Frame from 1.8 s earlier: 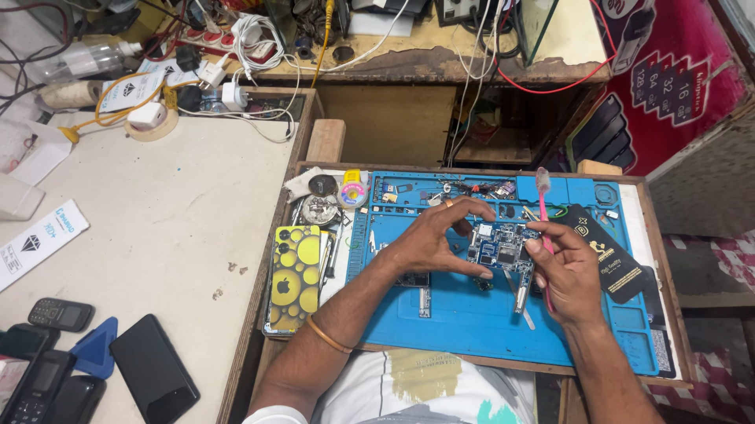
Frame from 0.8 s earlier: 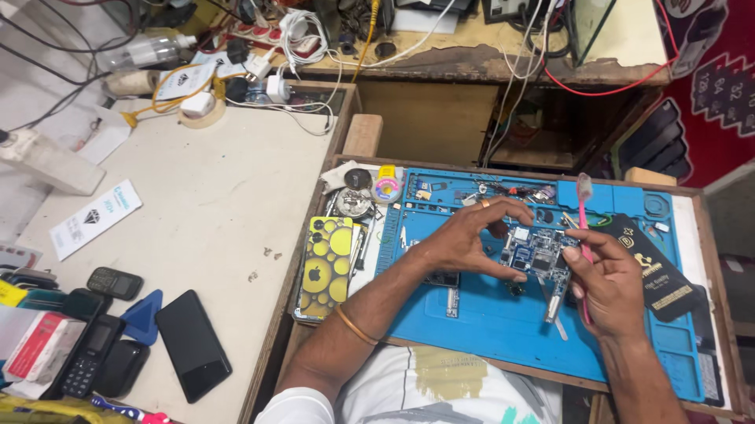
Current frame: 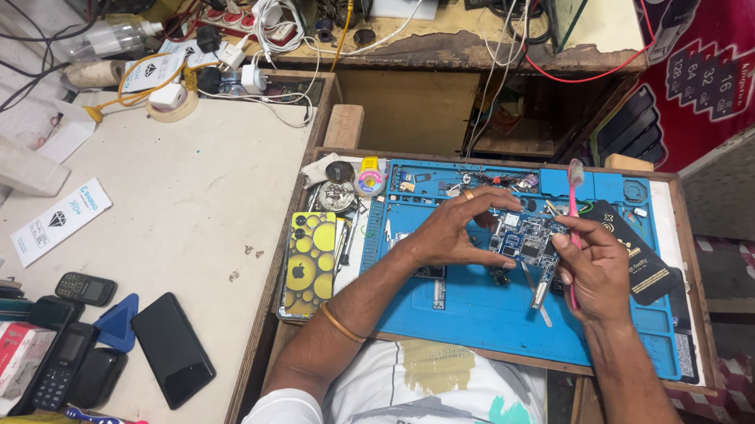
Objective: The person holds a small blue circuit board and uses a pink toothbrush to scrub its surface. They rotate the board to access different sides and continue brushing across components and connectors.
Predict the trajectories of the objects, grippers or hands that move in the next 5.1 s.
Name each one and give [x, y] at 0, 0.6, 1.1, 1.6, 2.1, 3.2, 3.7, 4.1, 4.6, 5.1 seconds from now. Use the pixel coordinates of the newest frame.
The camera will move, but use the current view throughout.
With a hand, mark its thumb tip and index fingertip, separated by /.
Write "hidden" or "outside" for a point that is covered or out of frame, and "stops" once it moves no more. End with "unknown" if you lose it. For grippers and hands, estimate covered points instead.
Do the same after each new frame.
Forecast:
blue circuit board: [526, 237] [526, 237] [525, 239] [527, 240] [518, 205] [511, 190] [520, 194] [507, 201] [512, 218] [509, 214]
pink toothbrush: [573, 224] [573, 223] [575, 225] [573, 228] [583, 220] [553, 223] [535, 233] stops
left hand: [510, 270]/[520, 208] [507, 270]/[516, 210] [509, 271]/[518, 216] [513, 272]/[516, 214] [509, 235]/[495, 185] [502, 221]/[495, 161] [484, 190]/[502, 163] [486, 205]/[499, 181] [506, 244]/[506, 159] [505, 248]/[515, 167]
right hand: [560, 238]/[559, 221] [560, 238]/[558, 220] [559, 240]/[558, 223] [560, 240]/[557, 221] [583, 231]/[598, 200] [553, 235]/[559, 214] [536, 249]/[540, 222] stops

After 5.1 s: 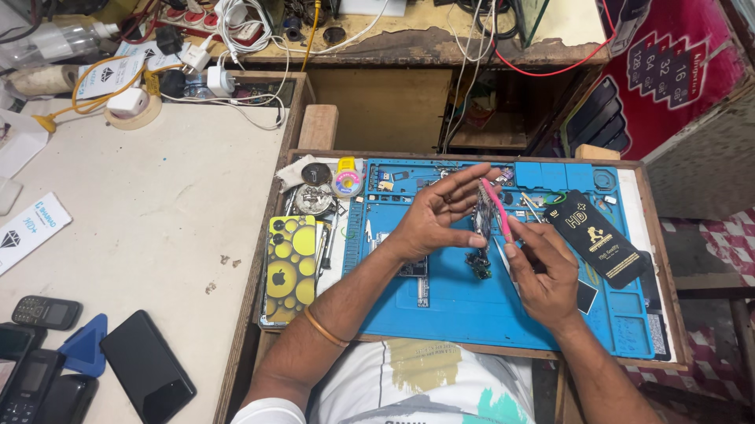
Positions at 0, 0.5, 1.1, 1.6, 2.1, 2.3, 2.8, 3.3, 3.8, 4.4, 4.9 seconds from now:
blue circuit board: [484, 212] [481, 209] [451, 182] [469, 212] [477, 203] [459, 189] [485, 210] [489, 217] [454, 178] [479, 206] [455, 181]
pink toothbrush: [506, 230] [503, 230] [484, 233] [499, 237] [521, 234] [527, 237] [515, 231] [502, 233] [479, 241] [498, 241] [479, 245]
left hand: [481, 246]/[487, 165] [478, 242]/[483, 165] [445, 201]/[454, 147] [463, 229]/[475, 169] [466, 229]/[482, 170] [445, 203]/[465, 151] [480, 240]/[484, 170] [487, 245]/[496, 176] [443, 196]/[449, 140] [482, 236]/[476, 165] [448, 201]/[449, 141]
right hand: [508, 248]/[511, 220] [510, 250]/[508, 224] [495, 259]/[494, 236] [502, 254]/[506, 228] [528, 240]/[522, 216] [543, 241]/[525, 218] [520, 244]/[517, 218] [501, 253]/[508, 223] [480, 267]/[482, 238] [502, 257]/[499, 229] [481, 269]/[482, 239]

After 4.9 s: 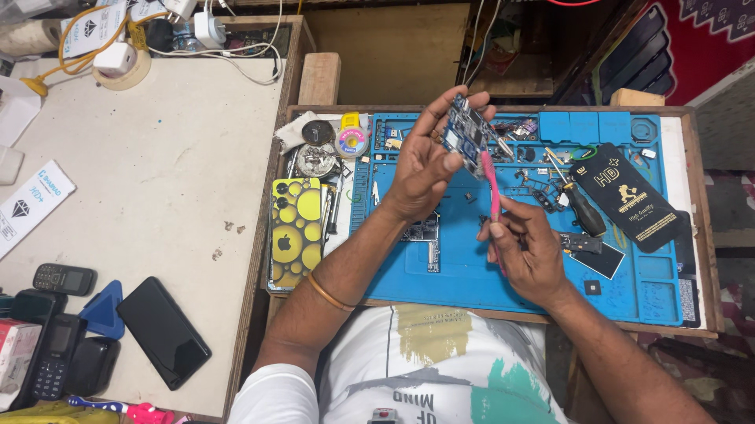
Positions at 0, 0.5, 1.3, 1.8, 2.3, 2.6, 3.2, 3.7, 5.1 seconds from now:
blue circuit board: [468, 134] [448, 133] [489, 175] [501, 186] [506, 194] [508, 198] [508, 199] [511, 199] [451, 146]
pink toothbrush: [494, 205] [543, 183] [576, 174] [572, 179] [571, 189] [563, 191] [561, 193] [569, 202] [519, 190]
left hand: [460, 158]/[462, 86] [407, 109]/[482, 112] [459, 136]/[522, 159] [472, 151]/[527, 166] [477, 198]/[529, 167] [483, 214]/[535, 171] [481, 219]/[533, 175] [503, 263]/[529, 171] [412, 115]/[483, 118]
right hand: [496, 231]/[498, 199] [542, 205]/[547, 179] [538, 201]/[562, 172] [533, 197]/[559, 179] [532, 198]/[558, 179] [531, 201]/[557, 180] [530, 204]/[556, 184] [512, 230]/[549, 199] [512, 205]/[522, 174]

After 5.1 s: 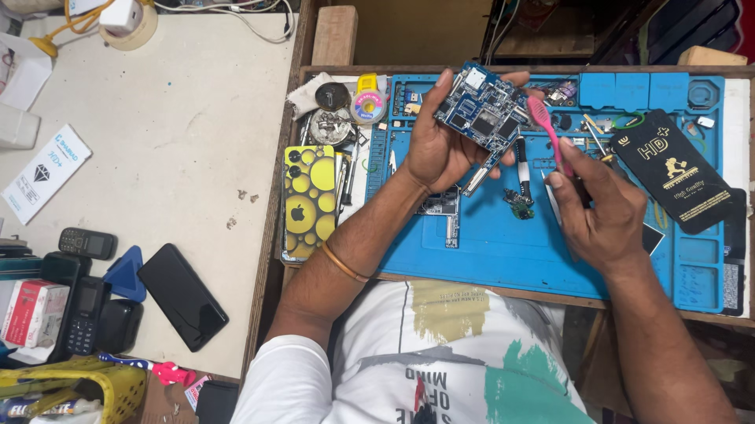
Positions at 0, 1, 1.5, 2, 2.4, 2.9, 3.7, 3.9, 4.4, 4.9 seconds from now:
blue circuit board: [484, 108] [514, 132] [510, 137] [492, 105] [492, 115] [498, 134] [511, 129] [499, 107] [531, 107] [543, 102]
pink toothbrush: [559, 159] [536, 166] [544, 157] [570, 147] [554, 158] [548, 156] [563, 139] [611, 133] [597, 137] [584, 140]
left hand: [440, 71]/[523, 75] [483, 128]/[538, 113] [484, 130]/[536, 111] [450, 78]/[521, 71] [455, 83]/[528, 85] [474, 91]/[528, 99] [478, 90]/[543, 112] [450, 78]/[526, 76] [483, 92]/[530, 72] [488, 87]/[510, 89]
right hand: [549, 176]/[564, 141] [536, 190]/[542, 158] [541, 180]/[550, 145] [565, 171]/[578, 130] [550, 180]/[561, 143] [546, 180]/[553, 144] [558, 159]/[569, 121] [597, 158]/[619, 126] [547, 173]/[534, 185] [564, 166]/[551, 178]

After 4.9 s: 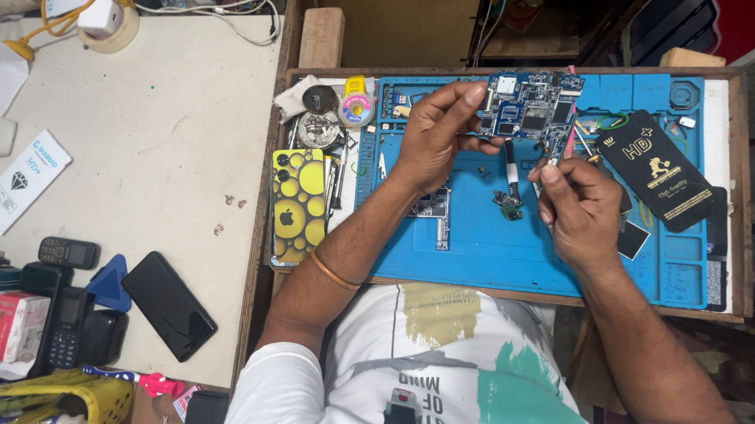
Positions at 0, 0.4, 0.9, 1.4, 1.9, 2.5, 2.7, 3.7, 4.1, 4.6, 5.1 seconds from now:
blue circuit board: [528, 106] [530, 110] [531, 111] [515, 120] [523, 115] [514, 117] [514, 117] [517, 117] [513, 117] [513, 115] [504, 118]
pink toothbrush: [570, 144] [571, 144] [572, 144] [561, 142] [573, 140] [572, 140] [571, 139] [570, 141] [568, 141] [564, 142] [548, 150]
left hand: [474, 92]/[496, 94] [478, 103]/[493, 100] [479, 106]/[492, 98] [492, 132]/[492, 125] [471, 103]/[479, 98] [467, 104]/[471, 102] [469, 105]/[469, 107] [468, 105]/[472, 103] [467, 107]/[469, 105] [470, 105]/[475, 86] [516, 143]/[525, 120]
right hand: [551, 169]/[538, 181] [542, 174]/[531, 182] [547, 172]/[537, 186] [531, 178]/[535, 193] [540, 176]/[534, 186] [535, 177]/[534, 182] [535, 178]/[533, 184] [535, 175]/[532, 184] [534, 177]/[530, 185] [527, 180]/[532, 185] [518, 188]/[523, 189]

